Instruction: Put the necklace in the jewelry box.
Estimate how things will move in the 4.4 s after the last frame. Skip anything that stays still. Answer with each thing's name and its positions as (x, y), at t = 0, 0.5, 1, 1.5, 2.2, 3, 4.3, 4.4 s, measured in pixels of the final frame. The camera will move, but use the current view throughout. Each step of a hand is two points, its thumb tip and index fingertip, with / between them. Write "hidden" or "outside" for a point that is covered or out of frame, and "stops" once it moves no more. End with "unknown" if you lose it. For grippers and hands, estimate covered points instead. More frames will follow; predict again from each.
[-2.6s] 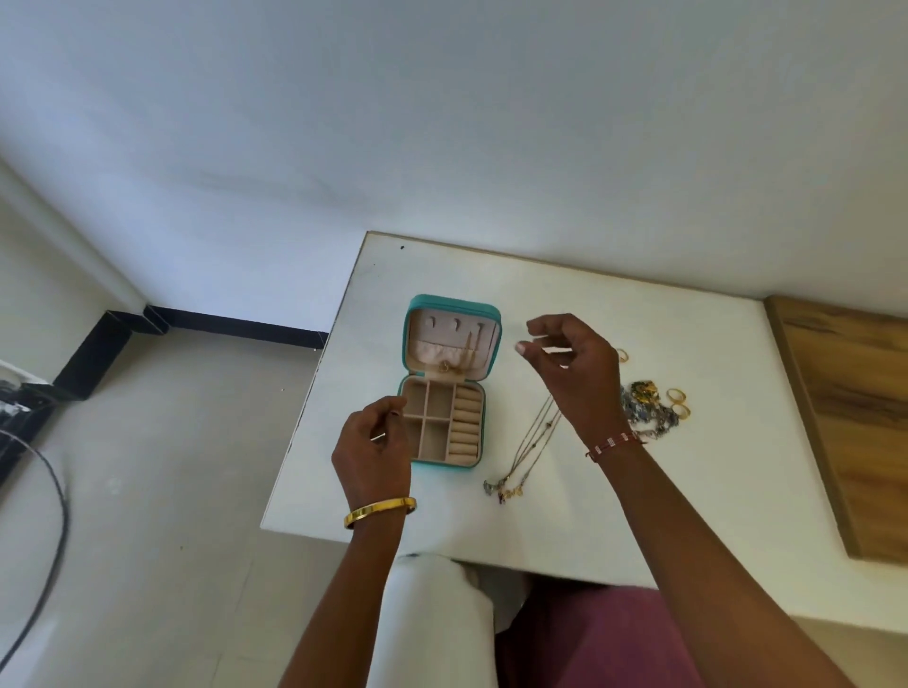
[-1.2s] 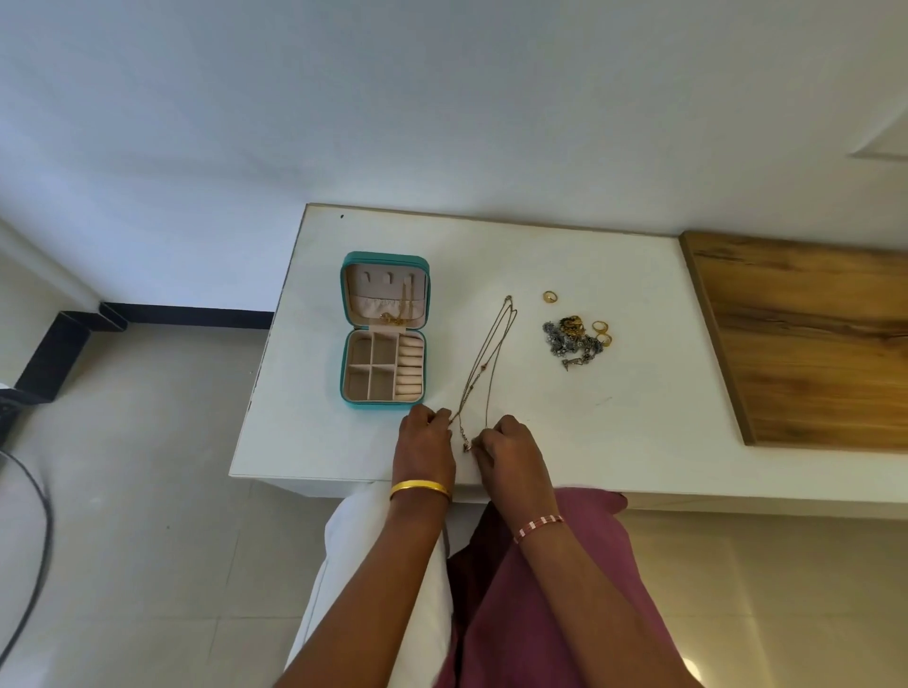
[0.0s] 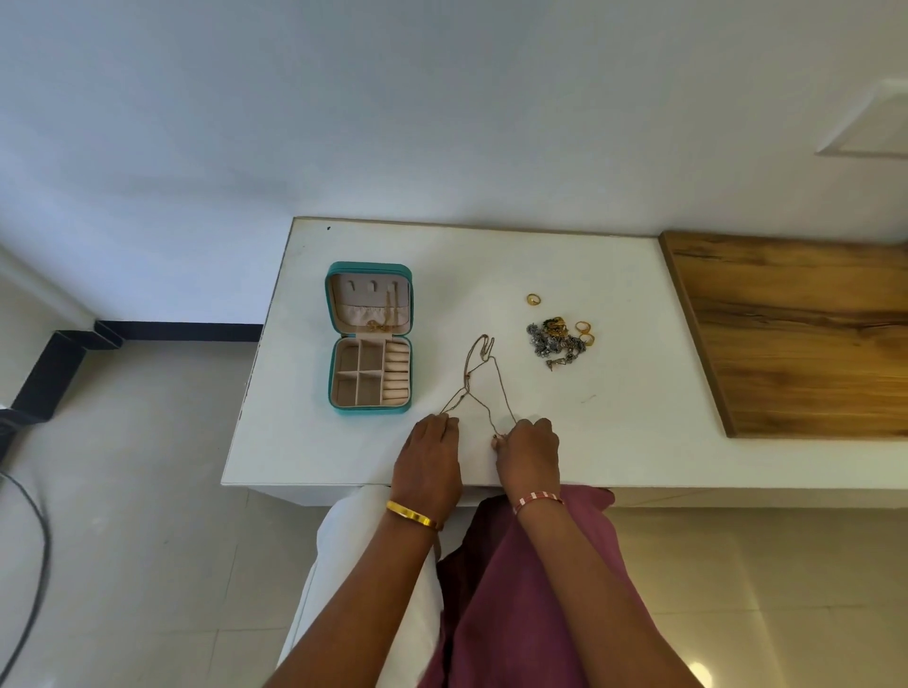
gold necklace with small charms: (492, 393) (502, 389) (549, 349) (596, 318) (550, 465) (528, 549) (551, 520) (560, 532)
thin necklace with silver pendant: (467, 380) (474, 386) (484, 398) (499, 425) hidden hidden hidden hidden
left hand: (449, 500)/(452, 448) (454, 439)/(451, 398) (454, 445)/(451, 408) (465, 437)/(464, 412) (517, 374)/(556, 405) (535, 428)/(569, 445) (422, 452)/(454, 478) (441, 456)/(466, 470)
right hand: (502, 433)/(515, 429) (526, 418)/(524, 409) (580, 299)/(578, 291) (625, 272)/(626, 261) (565, 402)/(562, 408) (559, 491)/(545, 454) (712, 413)/(641, 328) (722, 438)/(646, 322)

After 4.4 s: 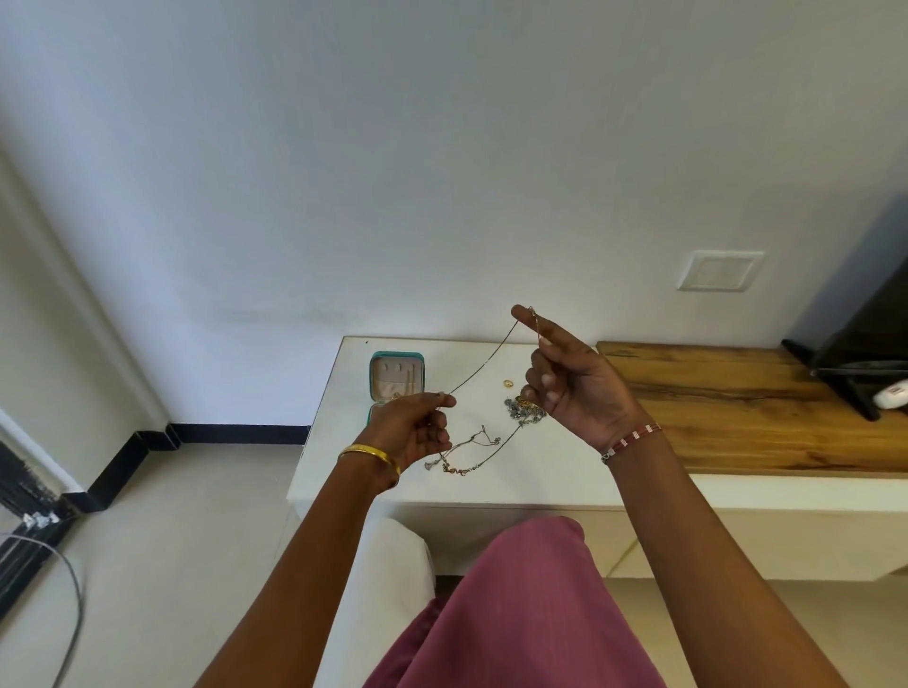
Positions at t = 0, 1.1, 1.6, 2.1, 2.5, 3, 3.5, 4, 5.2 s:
gold necklace with small charms: (490, 400) (496, 400) (479, 433) (484, 435) (487, 430) (480, 420) (483, 417) (476, 424) (403, 384)
left hand: (442, 397)/(454, 401) (494, 397)/(508, 412) (481, 384)/(503, 395) (463, 392)/(477, 401) (474, 371)/(495, 388) (448, 361)/(452, 383) (459, 383)/(475, 389) (454, 384)/(468, 392) (381, 373)/(382, 378)
right hand: (535, 347)/(508, 314) (507, 351)/(495, 320) (496, 411)/(482, 412) (495, 405)/(490, 407) (489, 394)/(484, 399) (491, 403)/(494, 416) (497, 389)/(486, 395) (487, 386)/(474, 391) (415, 366)/(417, 365)

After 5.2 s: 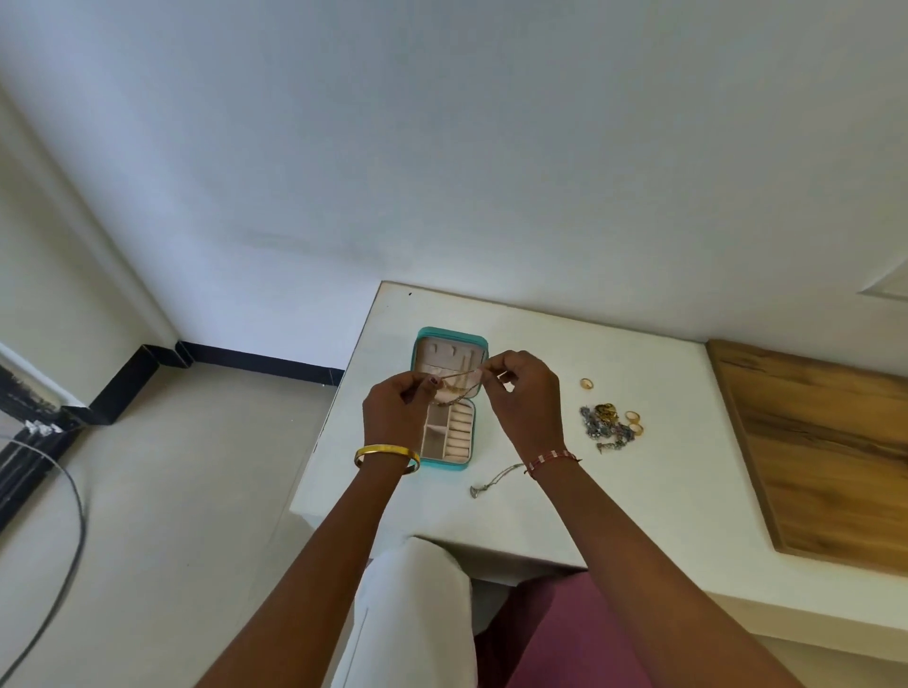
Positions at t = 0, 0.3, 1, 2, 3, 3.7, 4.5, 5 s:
teal jewelry box: (445, 399) (445, 399) (445, 399) (439, 385) (442, 386) (490, 384) (500, 405) (500, 405)
gold necklace with small charms: (458, 389) (450, 358) (436, 363) (438, 361) (493, 372) stops
thin necklace with silver pendant: (498, 477) (498, 477) (498, 477) (498, 477) (498, 477) (498, 477) (523, 463) (540, 477)
left hand: (431, 373)/(431, 375) (429, 350)/(429, 352) (427, 364)/(419, 357) (430, 363)/(423, 359) (410, 385)/(401, 366) (451, 408)/(450, 386) (459, 481)/(450, 458) (500, 496)/(497, 476)
right hand: (481, 370)/(484, 369) (473, 338)/(477, 343) (455, 341)/(460, 342) (453, 338)/(457, 333) (467, 352)/(475, 330) (523, 382)/(523, 364) (559, 520)/(556, 499) (575, 490)/(570, 493)

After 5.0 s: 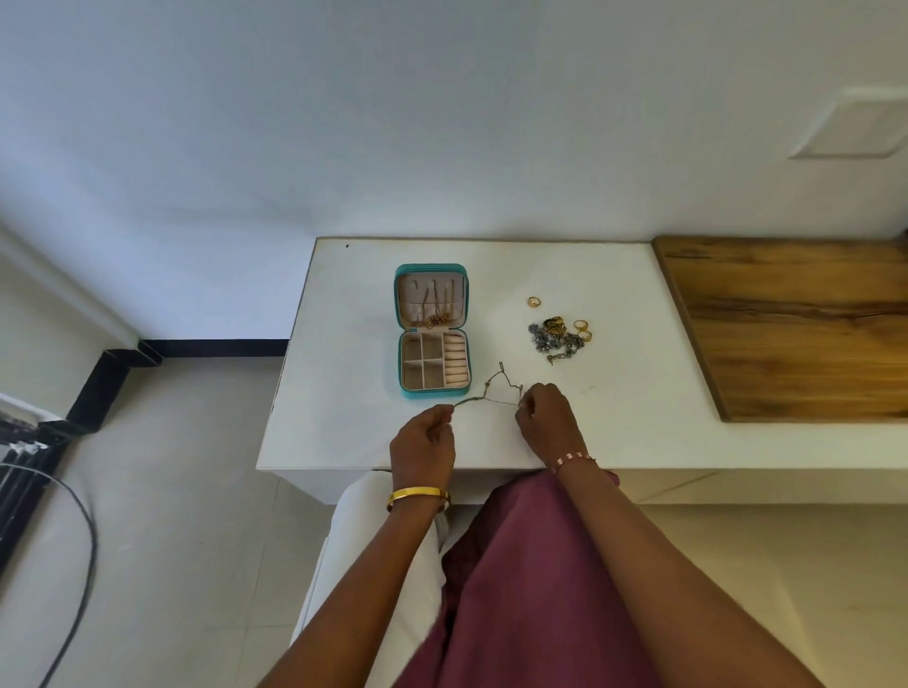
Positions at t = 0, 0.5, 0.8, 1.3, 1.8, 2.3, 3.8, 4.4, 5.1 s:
thin necklace with silver pendant: (487, 396) (558, 438) (533, 440) (540, 493) (527, 487) (520, 473) (556, 455) (575, 420) (585, 397)
left hand: (447, 419)/(444, 403) (504, 399)/(508, 371) (534, 401)/(539, 372) (540, 417)/(540, 385) (530, 402)/(516, 376) (492, 391)/(520, 423) (515, 395)/(549, 422) (498, 400)/(524, 413) (528, 464)/(536, 437)
right hand: (528, 404)/(525, 408) (539, 359)/(529, 377) (538, 364)/(534, 381) (539, 378)/(534, 386) (550, 394)/(550, 414) (578, 381)/(585, 444) (652, 328)/(600, 269) (685, 311)/(679, 205) (671, 303)/(652, 209)

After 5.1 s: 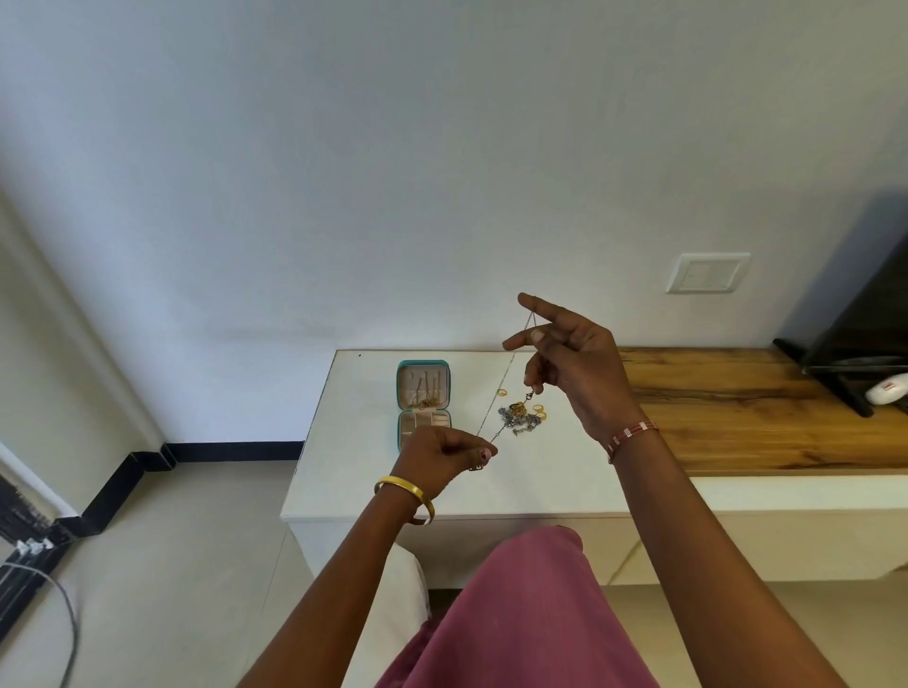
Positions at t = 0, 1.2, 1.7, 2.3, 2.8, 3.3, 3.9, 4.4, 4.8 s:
thin necklace with silver pendant: (505, 390) (505, 426) (486, 431) (485, 414) (473, 441) (467, 445) (473, 430) (485, 437) (474, 428)
left hand: (483, 445)/(488, 434) (476, 386)/(492, 393) (458, 405)/(470, 398) (481, 401)/(496, 416) (471, 395)/(490, 402) (469, 396)/(486, 401) (448, 398)/(456, 400) (456, 389)/(470, 413) (449, 387)/(457, 403)
right hand: (533, 336)/(518, 297) (507, 354)/(489, 354) (519, 353)/(487, 338) (499, 361)/(492, 329) (490, 435)/(466, 425) (476, 418)/(466, 408) (491, 401)/(481, 411) (484, 399)/(475, 410) (468, 392)/(488, 415)

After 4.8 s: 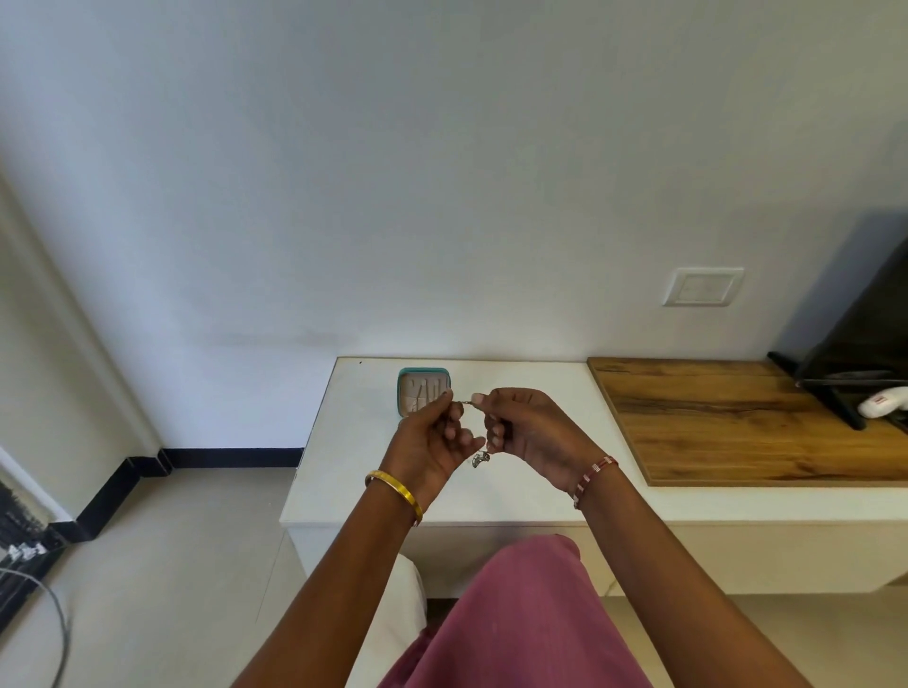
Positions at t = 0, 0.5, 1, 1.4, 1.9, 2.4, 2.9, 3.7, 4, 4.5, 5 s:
thin necklace with silver pendant: (477, 433) (479, 426) (461, 438) (439, 430) (425, 411) (421, 385) (415, 384) stops
left hand: (453, 393)/(460, 408) (460, 392)/(477, 408) (440, 394)/(452, 395) (422, 406)/(436, 410) (405, 399)/(413, 404) (409, 383)/(414, 389) (405, 382)/(399, 382) stops
right hand: (472, 398)/(491, 420) (498, 380)/(490, 393) (472, 403)/(460, 413) (455, 406)/(449, 407) (436, 394)/(434, 393) (431, 371)/(430, 373) (424, 368)/(427, 371) (422, 369)/(424, 369) (417, 370)/(419, 370) (412, 382)/(415, 379) (411, 389)/(416, 384)

